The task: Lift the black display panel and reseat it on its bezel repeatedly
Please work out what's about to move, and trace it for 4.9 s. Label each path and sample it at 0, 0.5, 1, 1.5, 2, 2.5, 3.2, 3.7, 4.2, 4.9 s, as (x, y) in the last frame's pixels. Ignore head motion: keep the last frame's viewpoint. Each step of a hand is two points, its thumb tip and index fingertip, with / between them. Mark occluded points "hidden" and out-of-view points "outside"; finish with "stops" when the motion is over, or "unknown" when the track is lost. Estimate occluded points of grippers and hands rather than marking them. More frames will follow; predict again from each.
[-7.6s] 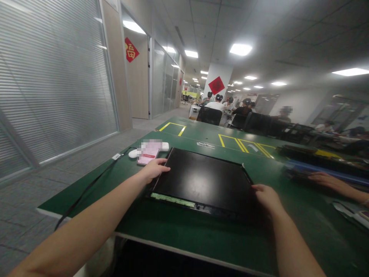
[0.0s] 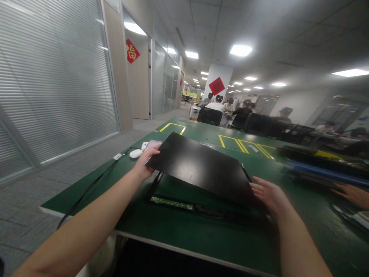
black display panel: (201, 164) (201, 168) (206, 173) (206, 175) stops
left hand: (160, 153)/(166, 145) (166, 155)/(162, 151) (174, 167)/(166, 159) (176, 170)/(167, 161) (175, 171)/(171, 162) (174, 171)/(169, 163) (173, 171)/(169, 162) (171, 166)/(169, 161) (170, 165)/(169, 160) (173, 166)/(174, 161)

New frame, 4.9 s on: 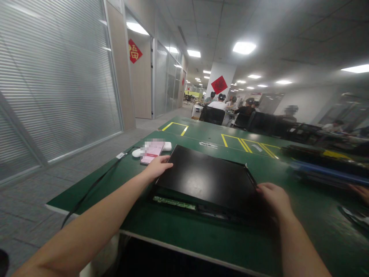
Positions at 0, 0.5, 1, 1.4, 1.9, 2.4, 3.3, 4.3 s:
left hand: (175, 166)/(177, 161) (171, 167)/(172, 169) (168, 168)/(172, 170) (166, 169)/(172, 168) (166, 168)/(171, 168) (177, 177)/(179, 166) (181, 202)/(192, 193) (179, 199)/(191, 198)

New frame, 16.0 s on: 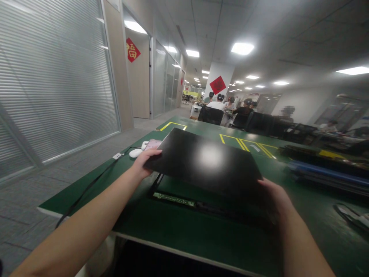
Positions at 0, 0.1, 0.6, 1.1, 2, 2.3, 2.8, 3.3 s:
black display panel: (208, 160) (204, 158) (210, 168) (209, 168) (208, 171) stops
left hand: (163, 153)/(167, 148) (162, 151)/(167, 144) (174, 162)/(175, 153) (172, 161)/(174, 151) (173, 163)/(176, 154) (173, 162)/(176, 154) (172, 163)/(176, 154) (173, 166)/(176, 157)
right hand: (257, 182)/(251, 177) (252, 185)/(246, 178) (264, 187)/(262, 178) (262, 187)/(259, 180) (262, 185)/(259, 183) stops

